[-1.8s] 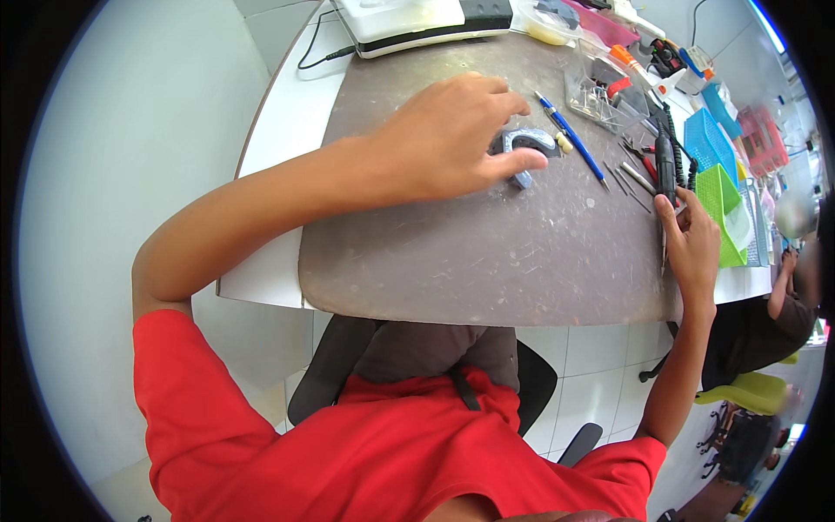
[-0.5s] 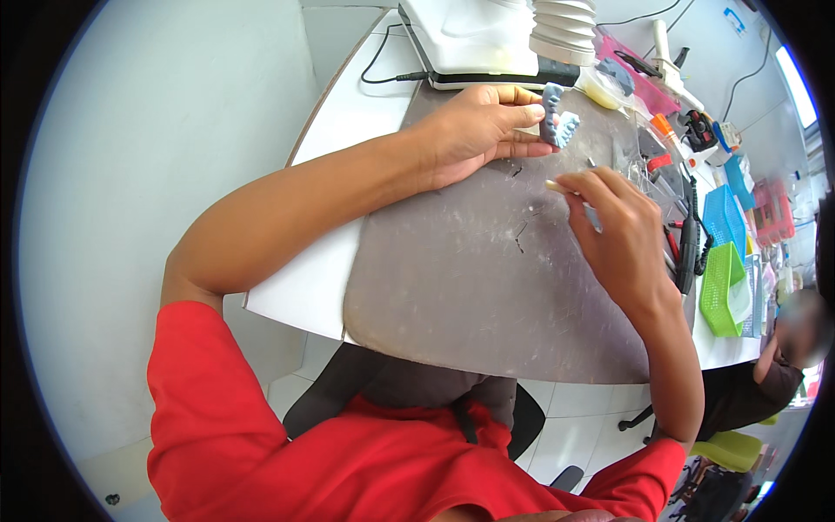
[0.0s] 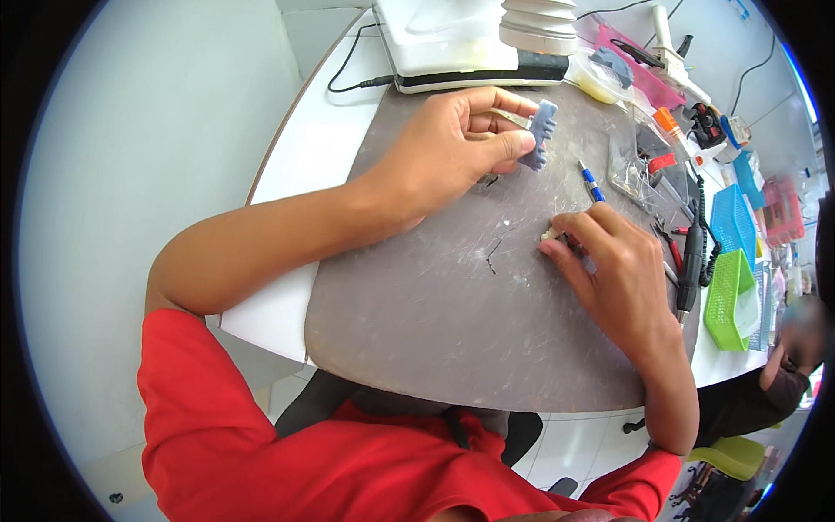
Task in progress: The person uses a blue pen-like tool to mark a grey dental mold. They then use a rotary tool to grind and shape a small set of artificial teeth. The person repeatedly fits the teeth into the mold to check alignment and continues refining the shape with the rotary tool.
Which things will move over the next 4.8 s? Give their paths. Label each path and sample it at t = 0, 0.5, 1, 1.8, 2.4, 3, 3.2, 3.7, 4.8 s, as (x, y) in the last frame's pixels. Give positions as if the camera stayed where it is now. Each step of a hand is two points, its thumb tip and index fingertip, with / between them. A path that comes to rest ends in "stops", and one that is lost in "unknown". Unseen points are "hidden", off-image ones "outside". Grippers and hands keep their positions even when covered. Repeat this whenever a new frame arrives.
grey dental mold: (539, 134) (573, 184) (578, 209) (579, 213) (580, 218) (581, 213) (580, 216) (589, 224) (587, 239)
row of ivory artificial teeth: (549, 236) (630, 205) (602, 210) (594, 216) (593, 222) (595, 215) (595, 218) (602, 229) (603, 253)
left hand: (536, 140)/(536, 120) (560, 202)/(551, 168) (566, 232)/(568, 191) (565, 236)/(570, 198) (565, 243)/(569, 202) (569, 230)/(584, 167) (572, 233)/(589, 172) (557, 252)/(602, 190) (550, 266)/(604, 223)
right hand: (568, 249)/(568, 232) (632, 229)/(628, 198) (607, 237)/(606, 205) (612, 228)/(605, 207) (601, 239)/(603, 212) (600, 242)/(605, 201) (600, 242)/(607, 197) (598, 247)/(599, 221) (610, 255)/(607, 237)

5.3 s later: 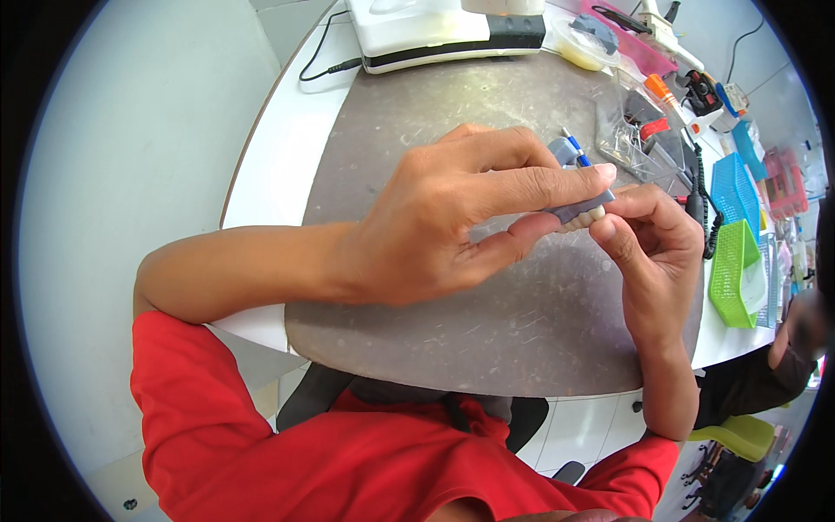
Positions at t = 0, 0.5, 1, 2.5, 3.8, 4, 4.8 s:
grey dental mold: (574, 202) (557, 210) (555, 204) (567, 204) (556, 249) stops
row of ivory artificial teeth: (583, 219) (567, 230) (567, 219) (553, 191) (544, 212) stops
left hand: (528, 223)/(598, 178) (547, 253)/(576, 195) (530, 233)/(563, 193) (552, 183)/(540, 184) (552, 207)/(549, 200) (552, 209)/(546, 204) (552, 208)/(544, 206)
right hand: (594, 226)/(597, 202) (584, 249)/(607, 198) (580, 239)/(599, 192) (560, 240)/(573, 162) (577, 216)/(570, 182) stops

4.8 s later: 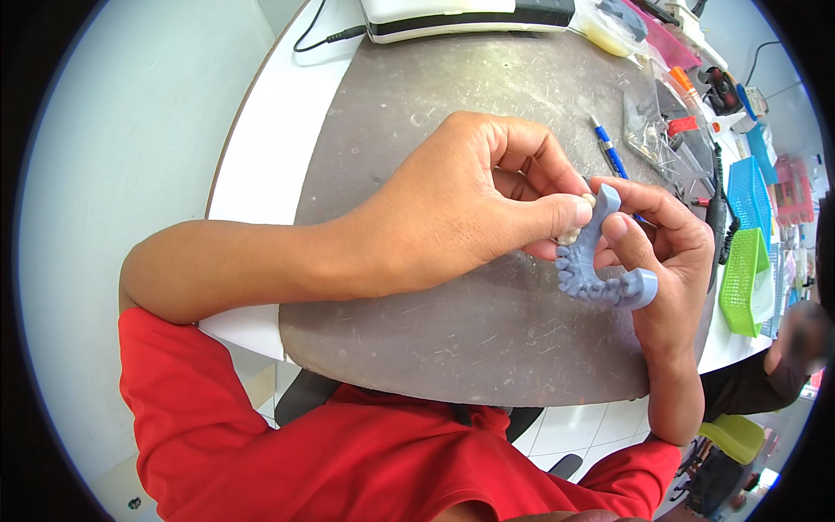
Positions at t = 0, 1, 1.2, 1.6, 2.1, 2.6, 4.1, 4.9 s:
grey dental mold: (587, 258) (584, 261) (583, 262) (581, 203) (575, 242) (574, 246) (560, 220) (591, 203)
row of ivory artificial teeth: (577, 221) (578, 216) (585, 215) (605, 175) (611, 208) (607, 211) (611, 199) (590, 274)
left hand: (589, 213)/(577, 208) (582, 212)/(577, 204) (585, 217)/(579, 203) (579, 195)/(569, 169) (593, 199)/(570, 189) (588, 212)/(571, 198) (568, 243)/(563, 189) (577, 192)/(605, 154)
right hand: (608, 220)/(599, 185) (610, 215)/(601, 183) (615, 217)/(610, 184) (616, 224)/(635, 185) (584, 237)/(602, 185) (582, 241)/(603, 197) (614, 214)/(622, 200) (697, 246)/(698, 234)

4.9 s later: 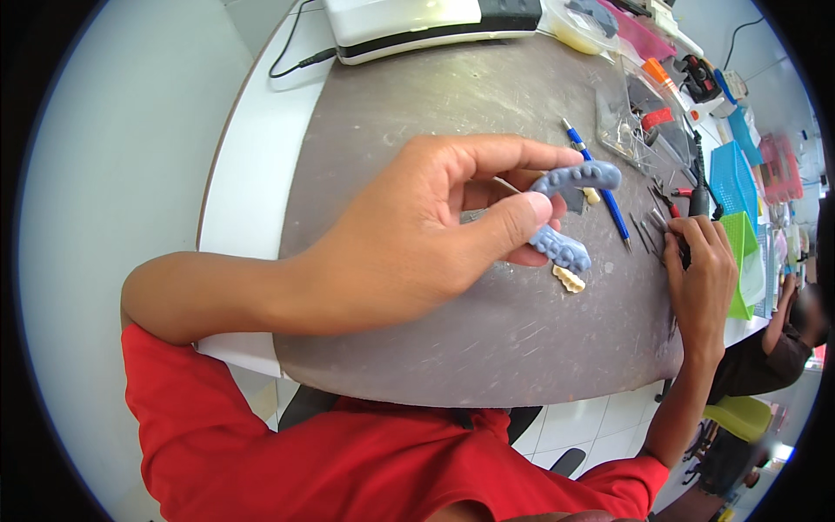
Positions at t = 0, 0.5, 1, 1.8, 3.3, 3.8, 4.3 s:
grey dental mold: (561, 209) (585, 247) (566, 307) (570, 311) (525, 161) (521, 151) (547, 172)
row of ivory artificial teeth: (568, 278) (568, 278) (568, 278) (568, 278) (568, 278) (543, 289) (569, 242)
silver metal scalpel: (663, 226) (716, 249) (593, 412) (574, 407) (603, 207) (591, 188) (591, 188)
left hand: (545, 201)/(575, 159) (568, 275)/(589, 209) (542, 341)/(568, 283) (535, 349)/(572, 290) (571, 119)/(548, 75) (510, 156)/(522, 105) (539, 201)/(544, 130)
right hand: (679, 236)/(680, 225) (730, 240)/(741, 227) (582, 413)/(628, 385) (543, 376)/(583, 371) (628, 252)/(633, 218) (560, 297)/(566, 289) (593, 252)/(591, 234)

